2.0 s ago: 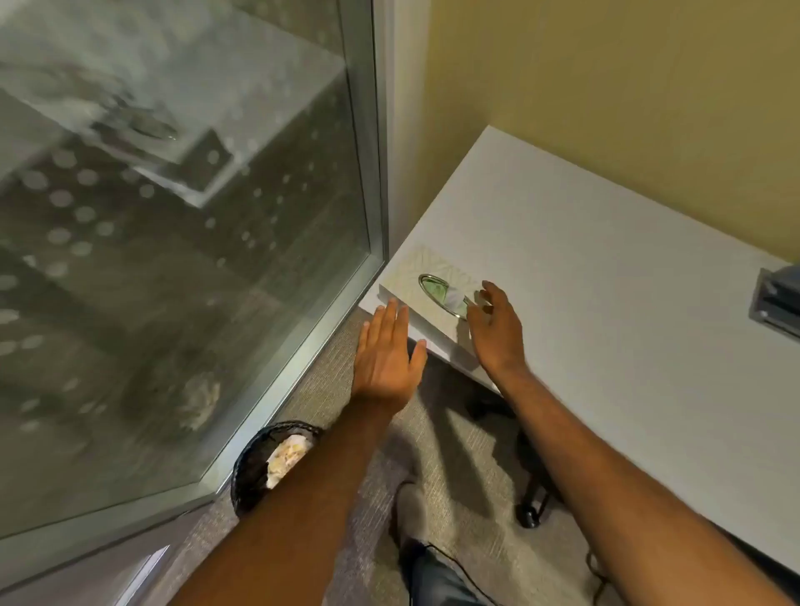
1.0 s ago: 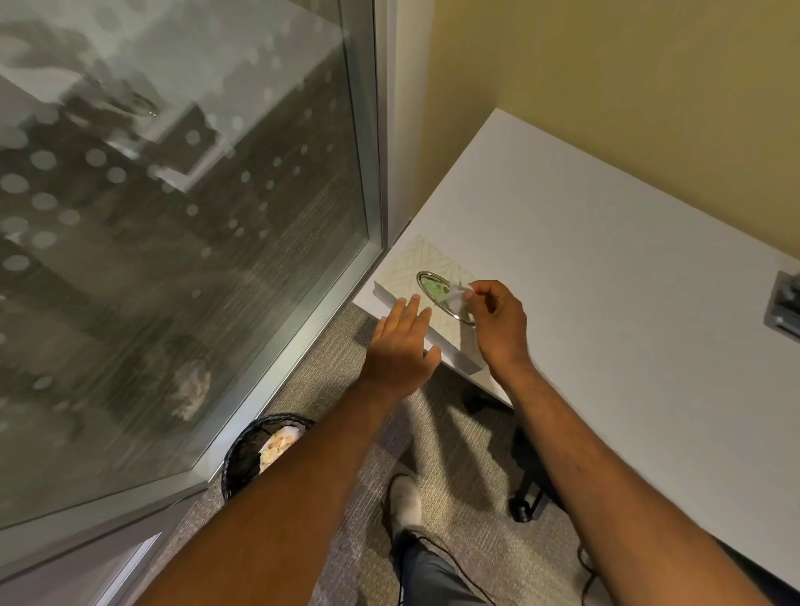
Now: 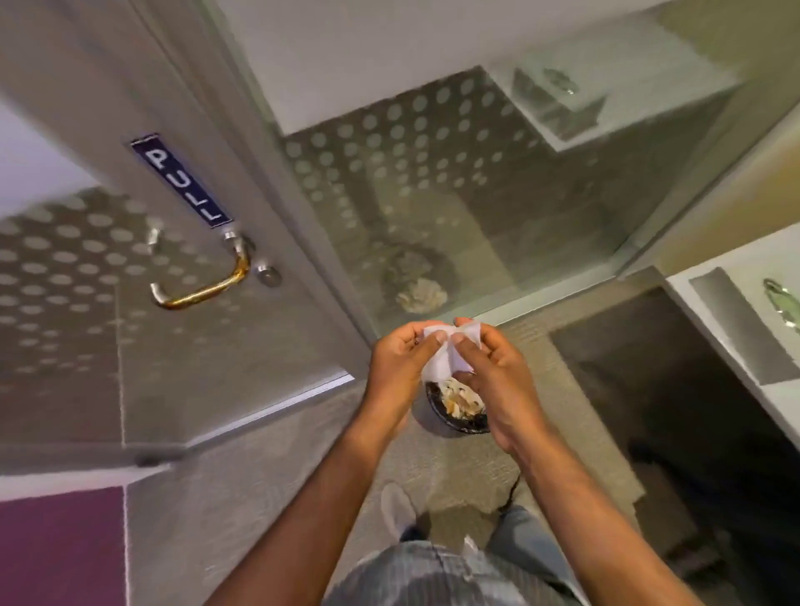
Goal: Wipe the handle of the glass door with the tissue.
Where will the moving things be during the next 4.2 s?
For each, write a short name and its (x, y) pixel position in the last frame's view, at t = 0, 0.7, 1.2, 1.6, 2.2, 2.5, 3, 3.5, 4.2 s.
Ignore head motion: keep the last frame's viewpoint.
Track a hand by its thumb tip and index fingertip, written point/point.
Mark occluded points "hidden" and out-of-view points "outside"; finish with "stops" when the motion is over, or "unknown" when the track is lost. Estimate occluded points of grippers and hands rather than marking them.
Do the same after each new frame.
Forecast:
white paper tissue: (449, 349) (210, 394) (166, 348) (99, 315) hidden hidden hidden hidden hidden
left hand: (443, 337)/(448, 333) (172, 389)/(194, 385) (122, 349)/(121, 346) outside outside outside outside stops
right hand: (459, 335)/(453, 324) (233, 372)/(226, 377) (176, 314)/(162, 323) (105, 323)/(107, 285) (180, 328)/(152, 285) (123, 290)/(150, 296) (157, 310)/(149, 292) (165, 310)/(148, 279) (181, 317)/(155, 279)

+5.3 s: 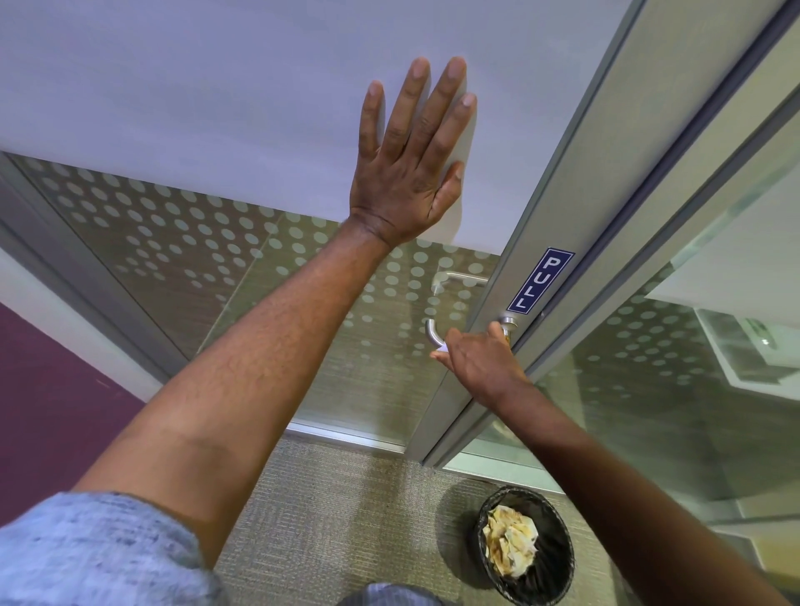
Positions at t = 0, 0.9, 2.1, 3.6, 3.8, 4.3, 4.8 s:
white paper tissue: (442, 349) (441, 346) (464, 352) (494, 346) (497, 348) (496, 333) (505, 342)
right hand: (431, 348)/(455, 351) (432, 346)/(451, 352) (457, 354)/(482, 354) (502, 342)/(496, 340) (508, 334)/(493, 332) (499, 336)/(489, 342) (505, 333)/(501, 338)

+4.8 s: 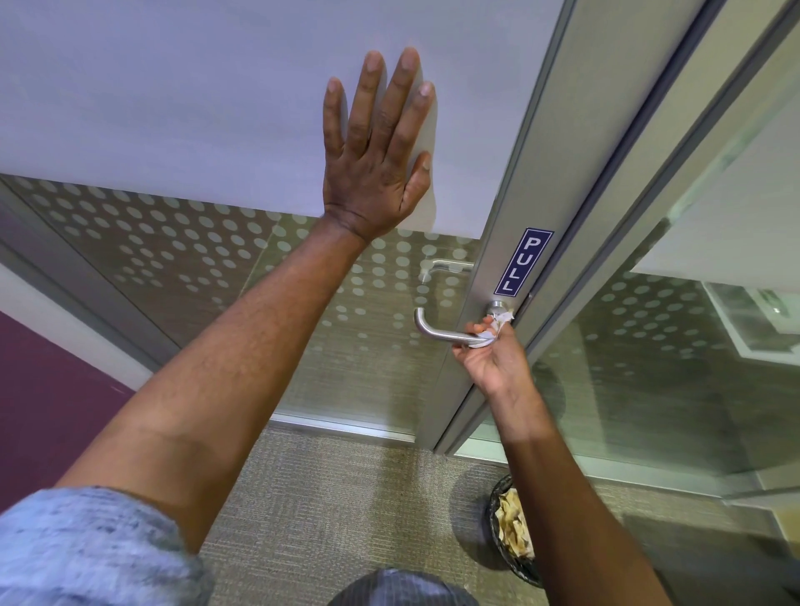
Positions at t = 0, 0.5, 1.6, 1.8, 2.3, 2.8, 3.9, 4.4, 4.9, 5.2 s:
white paper tissue: (495, 326) (492, 318) (492, 321) (490, 321) (440, 332) (432, 324) (479, 336) (424, 320) (473, 333) (500, 330)
right hand: (495, 317)/(490, 323) (489, 319)/(487, 330) (487, 318)/(476, 330) (487, 317)/(478, 322) (454, 326)/(436, 324) (419, 316)/(418, 313) (500, 325)/(481, 327) (412, 339)/(420, 313) (457, 351)/(469, 326) (491, 340)/(491, 326)

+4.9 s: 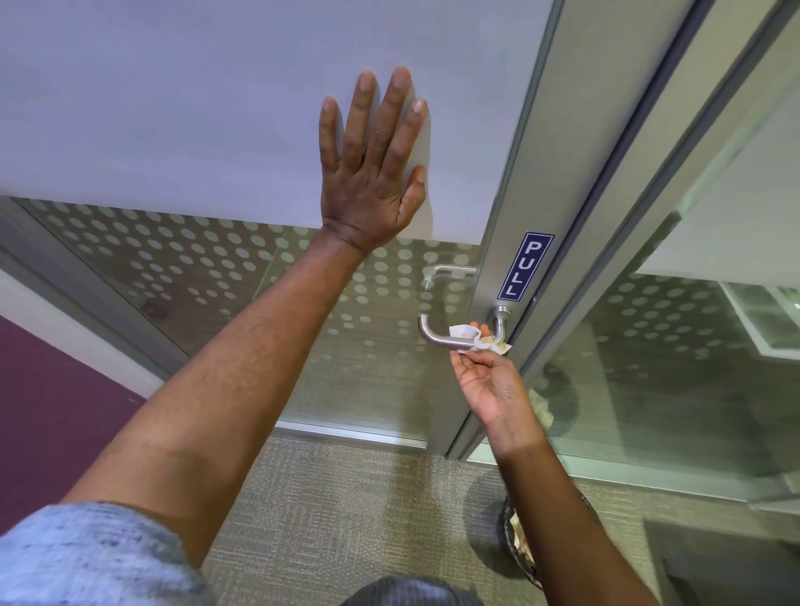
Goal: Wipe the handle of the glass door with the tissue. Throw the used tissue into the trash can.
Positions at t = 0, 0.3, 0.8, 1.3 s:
white paper tissue: (478, 339) (505, 335) (487, 358) (592, 429)
left hand: (412, 161)/(404, 101) (412, 160)/(404, 100) (429, 173)/(405, 108) (541, 342)/(528, 293)
right hand: (461, 357)/(473, 331) (497, 346)/(496, 331) (507, 361)/(489, 348) (600, 447)/(592, 429)

